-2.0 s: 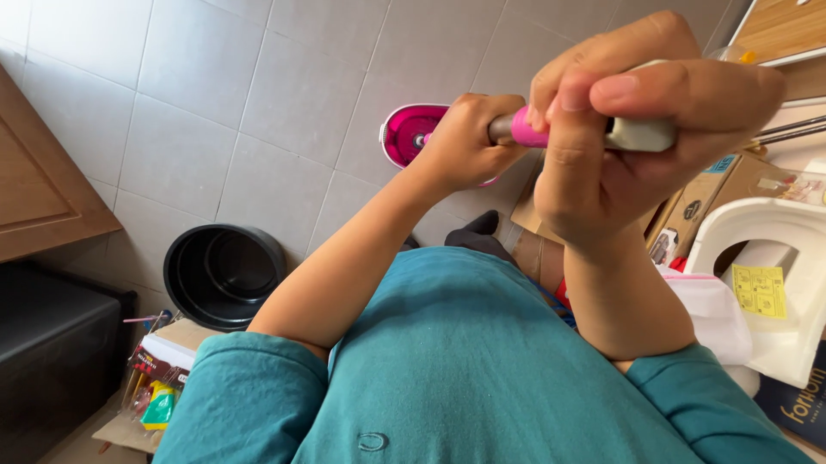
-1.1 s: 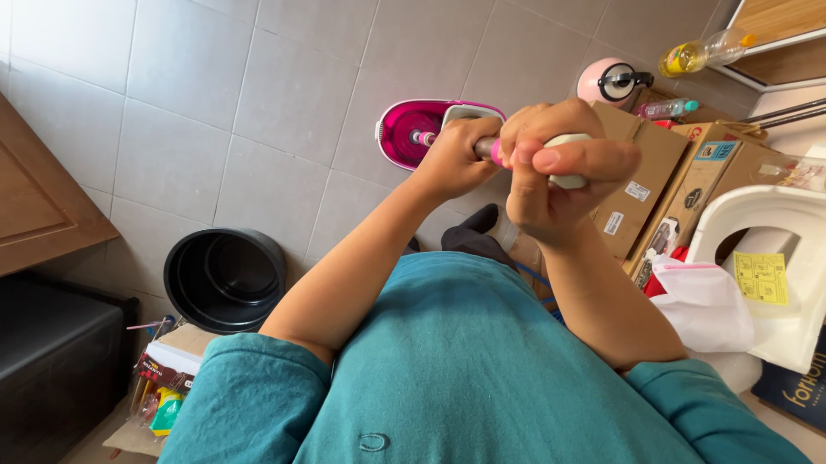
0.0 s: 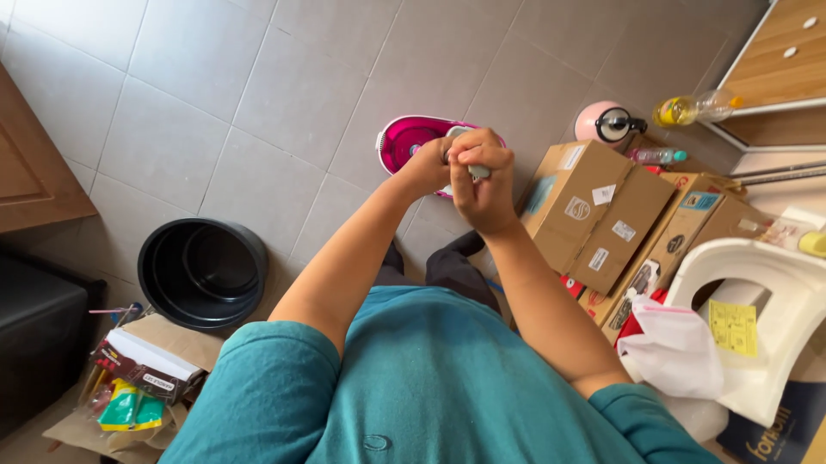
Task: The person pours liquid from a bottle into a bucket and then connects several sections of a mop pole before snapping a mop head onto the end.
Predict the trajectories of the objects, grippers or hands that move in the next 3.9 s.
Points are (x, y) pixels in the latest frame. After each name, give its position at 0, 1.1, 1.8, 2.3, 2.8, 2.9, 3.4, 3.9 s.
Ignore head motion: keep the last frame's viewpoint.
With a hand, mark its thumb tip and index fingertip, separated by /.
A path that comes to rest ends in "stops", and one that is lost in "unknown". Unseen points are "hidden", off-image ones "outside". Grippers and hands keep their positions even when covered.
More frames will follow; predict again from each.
pink spin mop with metal pole: (465, 161) (477, 136) (484, 140) stops
left hand: (469, 168)/(468, 160) (486, 140)/(495, 115) (494, 151)/(503, 134) (485, 150)/(494, 137) (485, 154)/(494, 140) (489, 152)/(498, 134) (481, 149)/(491, 132) (480, 151)/(484, 132)
right hand: (454, 155)/(471, 155) (477, 120)/(487, 107) (491, 132)/(501, 121) (484, 131)/(493, 125) (482, 135)/(492, 133) (488, 133)/(499, 132) (480, 131)/(493, 128) (477, 132)/(493, 129)

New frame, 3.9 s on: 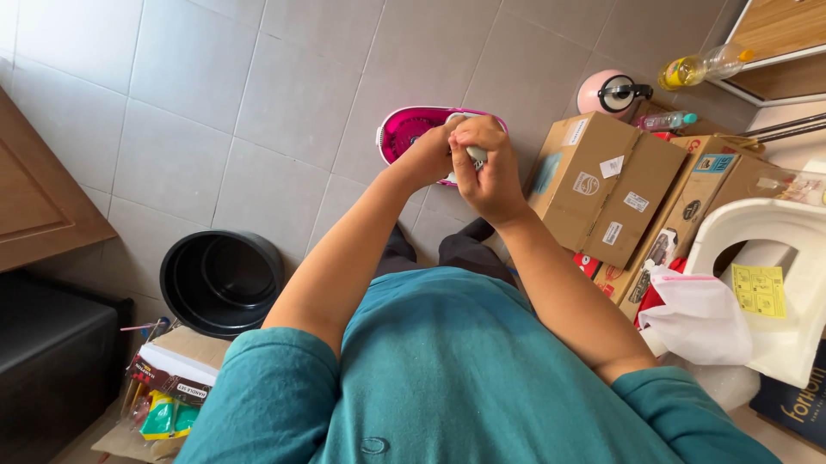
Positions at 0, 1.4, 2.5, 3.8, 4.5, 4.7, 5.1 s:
pink spin mop with metal pole: (465, 150) (467, 154) (478, 85) (487, 116) (468, 125) (467, 128) (466, 142)
left hand: (466, 154)/(468, 135) (470, 153)/(466, 138) (503, 92)/(499, 54) (509, 122)/(510, 95) (491, 132)/(495, 102) (487, 139)/(493, 107) (488, 154)/(488, 130)
right hand: (452, 141)/(465, 137) (448, 141)/(466, 136) (492, 52)/outside (486, 37)/(493, 32) (480, 75)/(456, 49) (478, 92)/(453, 66) (479, 122)/(457, 103)

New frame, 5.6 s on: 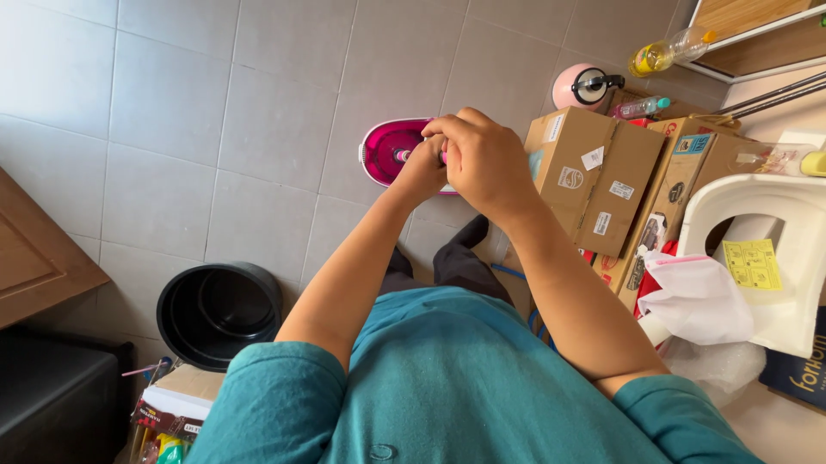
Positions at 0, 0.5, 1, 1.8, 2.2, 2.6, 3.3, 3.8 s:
pink spin mop with metal pole: (441, 155) (454, 137) (464, 153) (468, 195) (456, 172) (444, 163) (417, 150) (431, 145)
left hand: (464, 164)/(462, 152) (471, 145)/(473, 125) (508, 142)/(506, 99) (501, 185)/(488, 154) (486, 173)/(473, 144) (468, 164)/(471, 141) (453, 153)/(460, 140) (457, 155)/(461, 139)
right hand: (451, 138)/(430, 129) (433, 90)/(431, 69) (480, 72)/(496, 102) (507, 120)/(505, 157) (472, 109)/(447, 114) (449, 118)/(430, 112) (429, 129)/(413, 122) (432, 134)/(432, 105)

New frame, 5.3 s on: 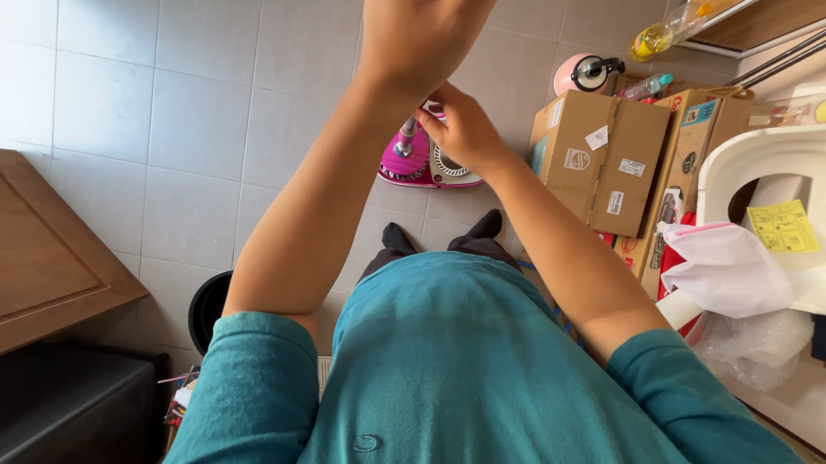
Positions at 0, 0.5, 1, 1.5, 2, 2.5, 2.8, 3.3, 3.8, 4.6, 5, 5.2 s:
pink spin mop with metal pole: (410, 126) (452, 129) (487, 136) (498, 132) (515, 123) (517, 123) (571, 64) (544, 105) (527, 118) (555, 155) (549, 205) (549, 206)
right hand: (413, 112)/(411, 93) (463, 105)/(467, 88) (498, 119)/(503, 106) (499, 122)/(501, 113) (498, 128)/(504, 114) (502, 125)/(508, 113) (498, 136)/(506, 125) (491, 153)/(499, 134) (487, 152)/(494, 126) (596, 128)/(597, 101) (558, 238)/(562, 223) (560, 241)/(562, 227)

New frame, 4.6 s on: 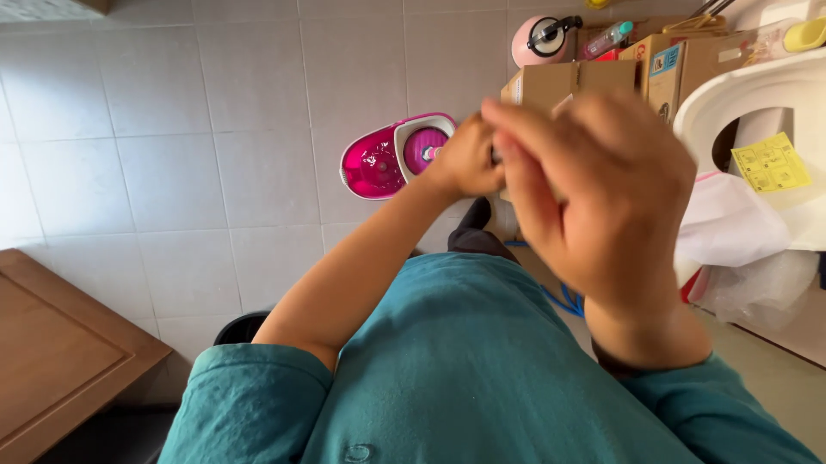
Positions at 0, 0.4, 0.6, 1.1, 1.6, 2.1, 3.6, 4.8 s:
pink spin mop with metal pole: (493, 155) (505, 199) (507, 199) (544, 161) (556, 145) (513, 151) (502, 95) (469, 140)
left hand: (525, 161)/(528, 139) (533, 202)/(508, 205) (530, 205)/(512, 202) (571, 171)/(572, 156) (584, 155)/(570, 147) (541, 159)/(536, 152) (527, 96)/(515, 81) (537, 131)/(530, 125)
right hand: (507, 134)/(499, 110) (511, 238)/(509, 224) (517, 238)/(513, 225) (631, 140)/(638, 132) (679, 78)/(679, 76) (600, 140)/(603, 116) outside (509, 91)/(481, 86)

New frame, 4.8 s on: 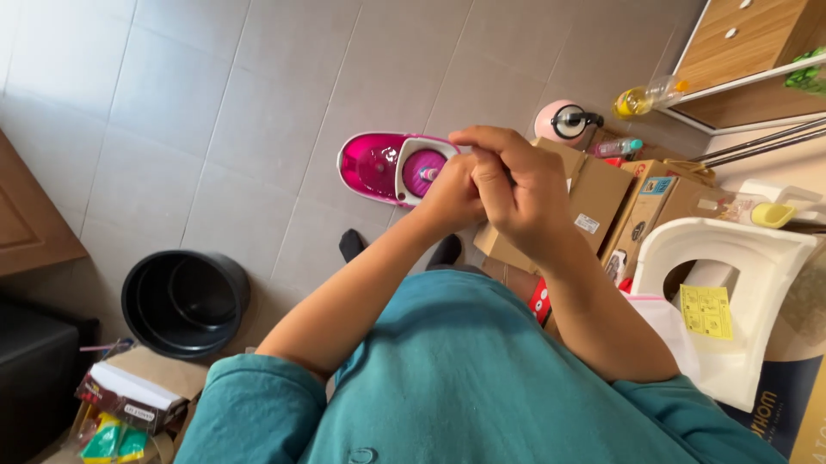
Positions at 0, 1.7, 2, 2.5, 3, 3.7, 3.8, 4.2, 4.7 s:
pink spin mop with metal pole: (439, 175) (608, 94) (608, 98) (570, 162) (493, 145) (472, 170) (472, 174) (482, 117) (501, 128)
left hand: (507, 191)/(503, 183) (719, 108)/(714, 78) (710, 117)/(713, 72) (619, 191)/(620, 139) (530, 145)/(513, 136) (518, 123)/(523, 108) (517, 127)/(519, 107) (500, 116)/(495, 101) (543, 94)/(540, 79)
right hand: (483, 148)/(460, 133) (582, 98)/(572, 114) (641, 104)/(600, 133) (678, 89)/(595, 142) (502, 86)/(506, 131) (473, 92)/(495, 106) (469, 104)/(488, 107) (464, 100)/(455, 56) outside

